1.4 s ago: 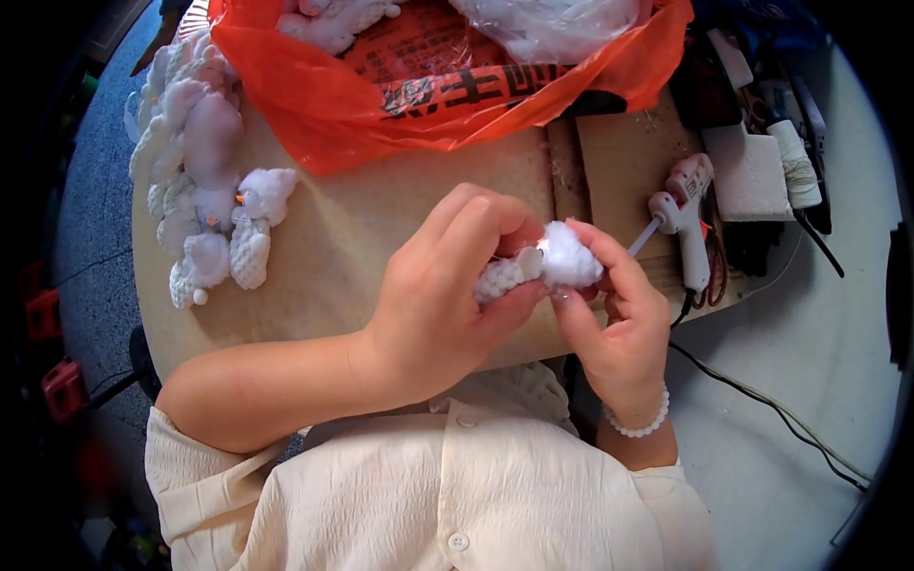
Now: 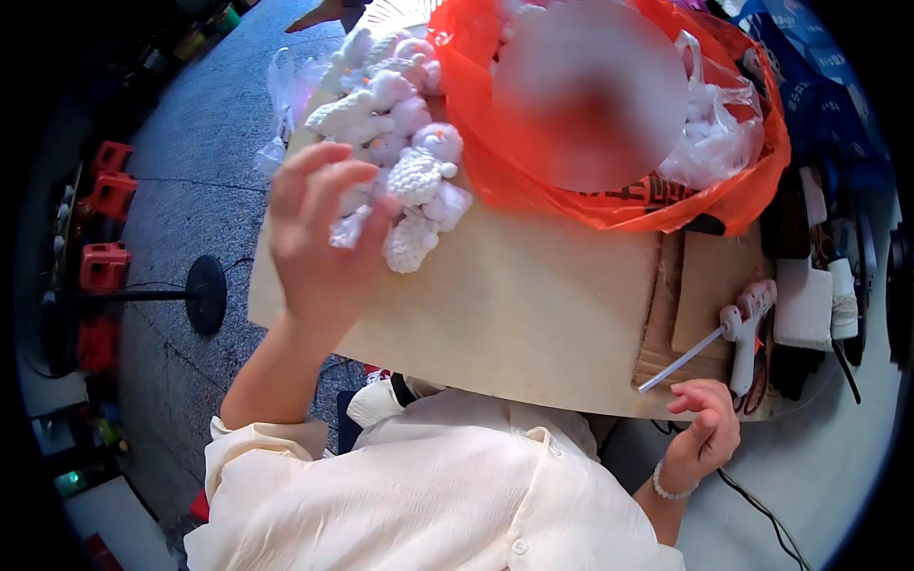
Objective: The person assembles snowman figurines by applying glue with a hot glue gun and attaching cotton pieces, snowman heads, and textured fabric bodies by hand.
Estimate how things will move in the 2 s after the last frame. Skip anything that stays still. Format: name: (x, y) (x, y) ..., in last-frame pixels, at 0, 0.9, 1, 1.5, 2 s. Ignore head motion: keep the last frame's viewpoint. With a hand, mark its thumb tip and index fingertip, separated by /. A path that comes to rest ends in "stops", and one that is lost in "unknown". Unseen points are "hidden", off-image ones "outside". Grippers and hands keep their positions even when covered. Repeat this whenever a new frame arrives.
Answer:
white snowman figurine with knitted body: hidden (558, 26) (558, 26) (598, 58) (639, 297)
left hand: (381, 199)/(370, 174) (482, 223)/(517, 186) (527, 125)/(570, 90) (575, 65)/(578, 45) (630, 325)/(631, 287)
right hand: (711, 412)/(688, 395) (713, 389)/(707, 400) (710, 410)/(702, 416) (712, 404)/(702, 408) (711, 347)/(745, 312)

